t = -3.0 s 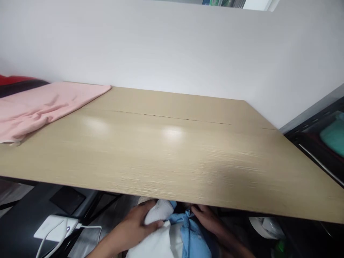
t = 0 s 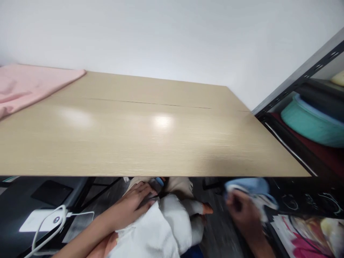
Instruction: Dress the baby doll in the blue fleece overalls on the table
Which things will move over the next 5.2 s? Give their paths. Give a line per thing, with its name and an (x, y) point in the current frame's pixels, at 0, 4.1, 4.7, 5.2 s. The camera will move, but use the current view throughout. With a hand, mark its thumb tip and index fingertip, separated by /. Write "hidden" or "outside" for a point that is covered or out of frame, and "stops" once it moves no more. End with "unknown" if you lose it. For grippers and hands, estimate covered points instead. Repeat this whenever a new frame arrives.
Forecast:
baby doll in white outfit: (150, 235) (155, 181) (154, 158) (159, 148)
blue fleece overalls: (252, 193) hidden (192, 190) (192, 190)
left hand: (153, 200)/(157, 196) (125, 84)/(165, 96) (138, 66)/(164, 80) (142, 65)/(164, 76)
right hand: (218, 195)/(215, 193) (185, 181)/(188, 153) (177, 160)/(179, 137) (203, 112)/(185, 117)

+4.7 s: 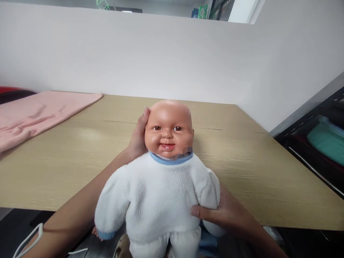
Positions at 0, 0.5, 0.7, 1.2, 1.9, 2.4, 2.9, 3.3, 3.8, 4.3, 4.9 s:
baby doll in white outfit: (162, 204) (167, 187) (169, 182) (168, 173) (171, 158) (174, 144) stops
left hand: (150, 102)/(174, 111) (153, 99)/(174, 106) (156, 99)/(176, 106) (161, 104)/(177, 110) (167, 103)/(181, 110) (169, 99)/(181, 105) (169, 103)/(181, 111) (171, 103)/(181, 112) stops
right hand: (189, 207)/(190, 169) (218, 145)/(196, 145) (206, 136)/(183, 139) (191, 147)/(184, 143) (196, 143)/(191, 140) (199, 143)/(199, 135) (202, 148)/(201, 140) stops

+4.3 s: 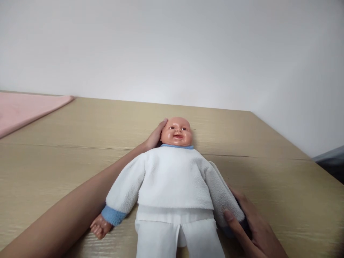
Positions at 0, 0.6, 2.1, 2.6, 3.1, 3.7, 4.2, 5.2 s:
baby doll in white outfit: (175, 193) (176, 193) (174, 207) stops
left hand: (168, 117)/(181, 126) (168, 118)/(182, 126) (91, 246)/(107, 214) unknown

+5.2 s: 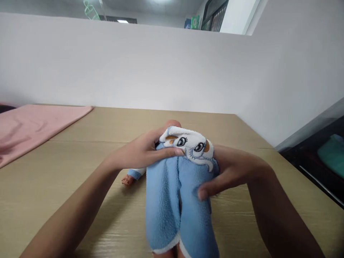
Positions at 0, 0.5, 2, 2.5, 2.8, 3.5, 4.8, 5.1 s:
blue fleece overalls: (181, 188) (184, 180) (182, 165) (187, 227) (184, 225) (178, 219) outside (169, 237)
left hand: (184, 151)/(185, 140) (173, 158)/(182, 153) (160, 147)/(158, 163) (172, 193)/(170, 179) (166, 195)/(166, 182) (161, 200)/(160, 187) (149, 244)/(151, 210) (147, 222)/(152, 204)
right hand: (198, 201)/(189, 172) (183, 182)/(167, 157) unknown

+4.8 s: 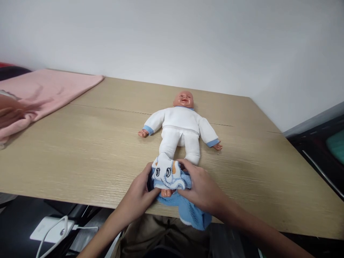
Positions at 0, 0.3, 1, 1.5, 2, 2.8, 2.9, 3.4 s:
blue fleece overalls: (177, 190) (178, 175) (184, 176) (191, 181) (193, 180) (193, 175) (193, 176) (198, 180)
left hand: (160, 184)/(161, 164) (159, 170)/(163, 160) (154, 157)/(156, 155) (188, 151)/(187, 149) (192, 169)/(184, 155) (196, 154)/(187, 152) (194, 157)/(190, 154) (193, 163)/(192, 162)
right hand: (178, 188)/(173, 165) (176, 173)/(174, 163) (192, 180)/(184, 163) (195, 172)/(192, 166) (200, 172)/(201, 165) (203, 178)/(199, 172) (205, 173)/(201, 171) (211, 187)/(195, 177)

